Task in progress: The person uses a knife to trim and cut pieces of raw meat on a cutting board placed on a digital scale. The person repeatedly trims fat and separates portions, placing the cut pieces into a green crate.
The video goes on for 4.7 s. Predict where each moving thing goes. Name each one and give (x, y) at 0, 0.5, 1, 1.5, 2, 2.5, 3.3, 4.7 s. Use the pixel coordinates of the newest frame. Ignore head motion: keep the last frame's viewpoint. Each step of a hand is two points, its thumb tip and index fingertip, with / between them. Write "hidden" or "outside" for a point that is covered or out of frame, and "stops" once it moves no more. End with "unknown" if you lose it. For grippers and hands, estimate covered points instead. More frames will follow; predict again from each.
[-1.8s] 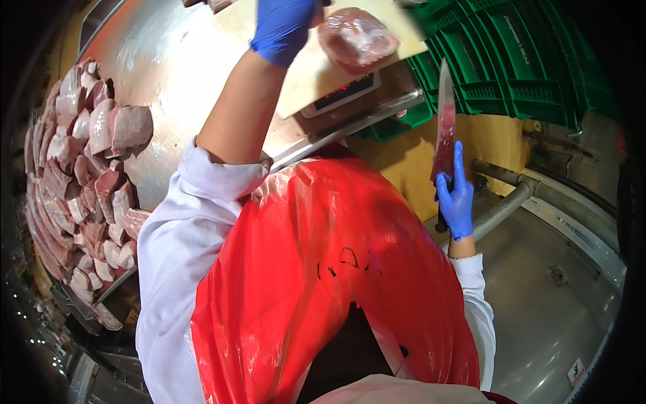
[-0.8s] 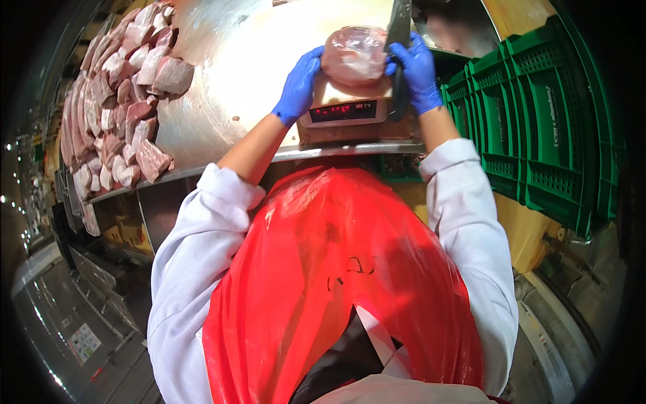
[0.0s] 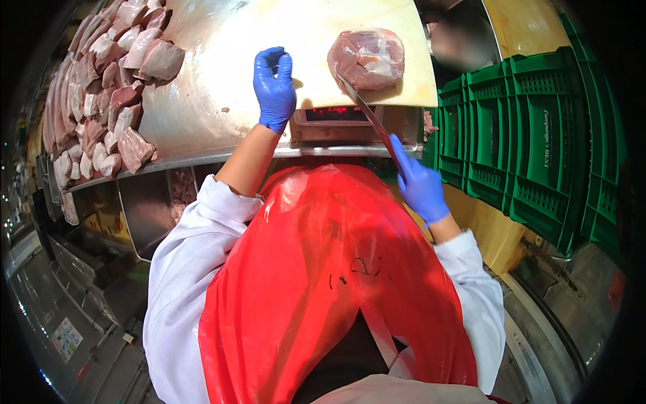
large butcher knife: (378, 129) (360, 66) (394, 133) (348, 70) (336, 52) (358, 71) (349, 91) (467, 188)
rounded chunk of raw meat: (367, 60) (367, 60) (367, 60) (370, 58) (367, 57) (354, 54) (366, 59) (378, 64)
left hand: (286, 59)/(283, 52) (336, 76)/(330, 75) (298, 62)/(297, 60) (340, 82)/(340, 76) (331, 77)/(330, 73) (315, 59)/(313, 49) (337, 73)/(334, 70) (389, 14)/(393, 9)
right hand: (403, 169)/(394, 136) (379, 115)/(378, 79) (415, 185)/(413, 146) (373, 126)/(365, 86) (352, 114)/(348, 67) (363, 128)/(368, 83) (359, 152)/(360, 103) (449, 204)/(470, 187)

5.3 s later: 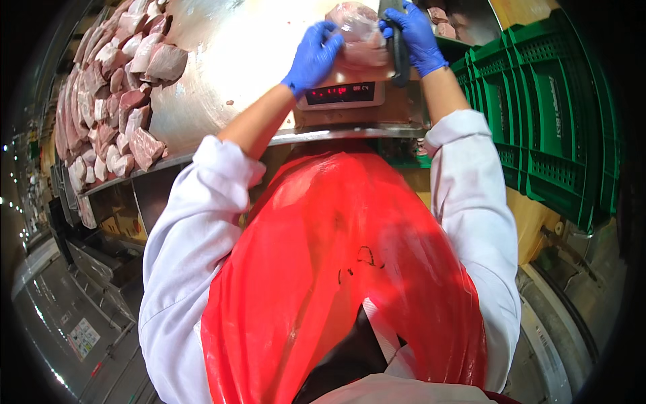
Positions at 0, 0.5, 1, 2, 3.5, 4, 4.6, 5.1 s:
large butcher knife: (392, 12) (374, 48) (339, 30) (331, 43) (333, 103) (334, 113) (443, 165) (460, 168)
rounded chunk of raw meat: (357, 35) (347, 39) (348, 42) (349, 43) (343, 43) (343, 43) (354, 50) (316, 16)
thin strip of meat trimming: hidden hidden hidden (332, 39) (305, 18) outside hidden hidden
left hand: (332, 39)/(331, 36) (310, 17)/(327, 12) (265, 13)/(299, 6) (327, 50)/(328, 49) outside outside (392, 32)/(394, 5) (319, 1)/outside
right hand: (378, 11)/(380, 7) (366, 66)/(378, 47) (338, 62)/(352, 23) (328, 86)/(339, 48) (324, 153)/(343, 108) (356, 165)/(359, 117) (435, 186)/(458, 160) (452, 190)/(473, 168)

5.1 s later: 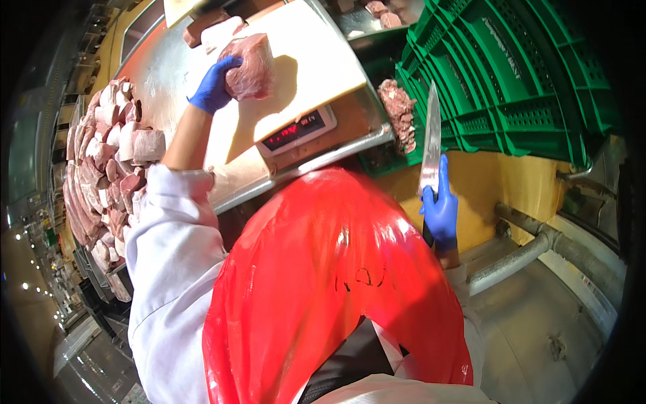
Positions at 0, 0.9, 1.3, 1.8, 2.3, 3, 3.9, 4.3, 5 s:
large butcher knife: (431, 162) (385, 128) (373, 191) (384, 179) (413, 130) (297, 79) (293, 33) (295, 65) (262, 81)
fat-capped chunk of raw meat: hidden (234, 44) (246, 48) (201, 95) (219, 95) (267, 85) (265, 82) (265, 87) (269, 89)
left hand: (241, 57)/(255, 46) (202, 76)/(192, 58) (242, 53)/(263, 38) (197, 97)/(198, 88) (213, 96)/(201, 78) (244, 63)/(243, 63) (209, 121)/(214, 115) (200, 76)/(220, 60) (257, 101)/(257, 104)
right hand: (428, 186)/(445, 156) (383, 164)/(397, 127) (357, 215)/(386, 191) (374, 206)/(398, 182) (410, 154)/(426, 121) (291, 95)/(299, 71) (286, 36)/(282, 24) (290, 74)/(290, 63) (274, 94)/(260, 65)

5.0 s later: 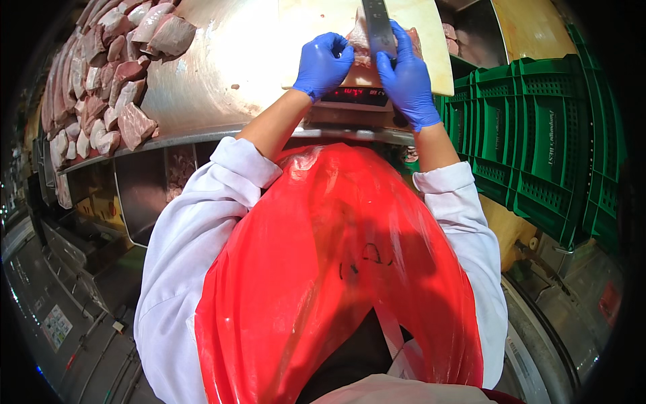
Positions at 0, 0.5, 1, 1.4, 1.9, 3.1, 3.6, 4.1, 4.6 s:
large butcher knife: (380, 35) (376, 88) (406, 108) (425, 82) (418, 31) (364, 64) (413, 126) (434, 163) (447, 152)
fat-capped chunk of raw meat: (371, 45) (384, 48) (384, 47) (384, 47) (378, 37) stops
small meat trimming: hidden hidden hidden hidden hidden (329, 42) (318, 5) hidden hidden
left hand: (350, 48)/(345, 49) (344, 60)/(341, 61) (323, 58)/(321, 58) outside (347, 47)/(343, 39) (330, 46)/(327, 42) (308, 1)/outside (410, 74)/(424, 65) (359, 77)/(364, 72)
right hand: (382, 53)/(389, 23) (411, 141)/(393, 95) (444, 157)/(420, 116) (416, 108)/(441, 74) (415, 38)/(432, 13) (401, 114)/(376, 70) (443, 175)/(433, 139) (424, 194)/(445, 170) (438, 181)/(459, 157)

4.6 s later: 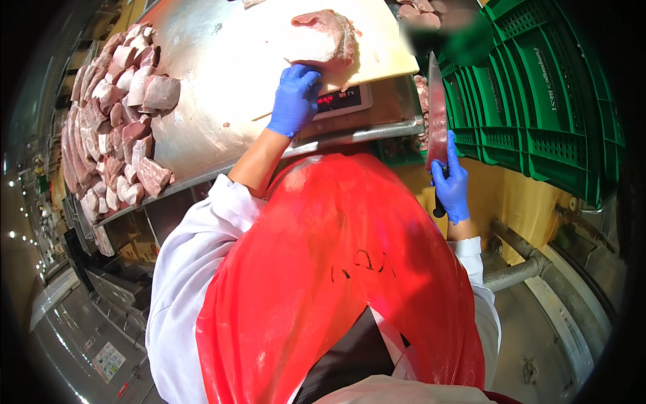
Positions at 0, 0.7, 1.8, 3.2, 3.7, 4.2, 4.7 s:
large butcher knife: (437, 131) (311, 72) (468, 175) (383, 40) (323, 51) (325, 81) (336, 74)
fat-capped chunk of raw meat: (321, 39) (321, 39) (321, 39) (307, 53) (302, 53) (310, 50) (304, 52)
thin strip of meat trimming: hidden hidden hidden hidden hidden (277, 54) (268, 64)
left hand: (319, 86)/(321, 79) (301, 89)/(303, 83) (437, 56)/(449, 41) (299, 46)/(242, 15) (282, 54)/(274, 61) (281, 54)/(272, 62) (265, 68)/(261, 71)
right hand: (436, 165)/(450, 133) (366, 86)/(324, 69) (455, 205)/(478, 179) (373, 61)/(388, 29) (331, 76)/(331, 33) (350, 98)/(327, 65) (371, 84)/(324, 60)

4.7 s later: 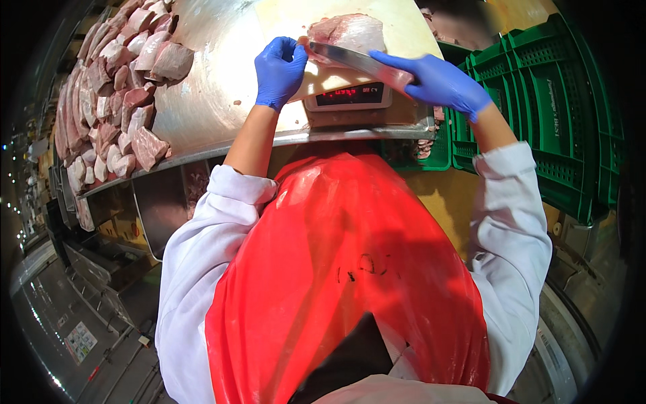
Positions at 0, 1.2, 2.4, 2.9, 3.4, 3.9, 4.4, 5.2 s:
large butcher knife: (373, 68) (405, 84) (463, 172) (450, 34) (430, 37) (456, 97) (436, 102) (476, 126)
fat-capped chunk of raw meat: (346, 38) (346, 38) outside hidden hidden hidden hidden hidden
wedge-shaped chunk of raw meat: (148, 147) (148, 147) (148, 147) (148, 147) (148, 147) (149, 140) (171, 135) (233, 35)
thin strip of meat trimming: (305, 44) (301, 70) hidden hidden hidden hidden hidden hidden
left hand: (301, 47)/(296, 50) (275, 71)/(272, 70) outside (277, 45)/(256, 45) (280, 53)/(275, 48) (162, 127)/(139, 148) (170, 132)/(157, 143) (202, 40)/(223, 15)
right hand: (404, 84)/(366, 52) (463, 114)/(425, 86) (453, 194)/(474, 172) (439, 52)/(441, 43) (422, 49)/(424, 43) (448, 105)/(453, 95) (424, 121)/(435, 107) (466, 141)/(474, 126)

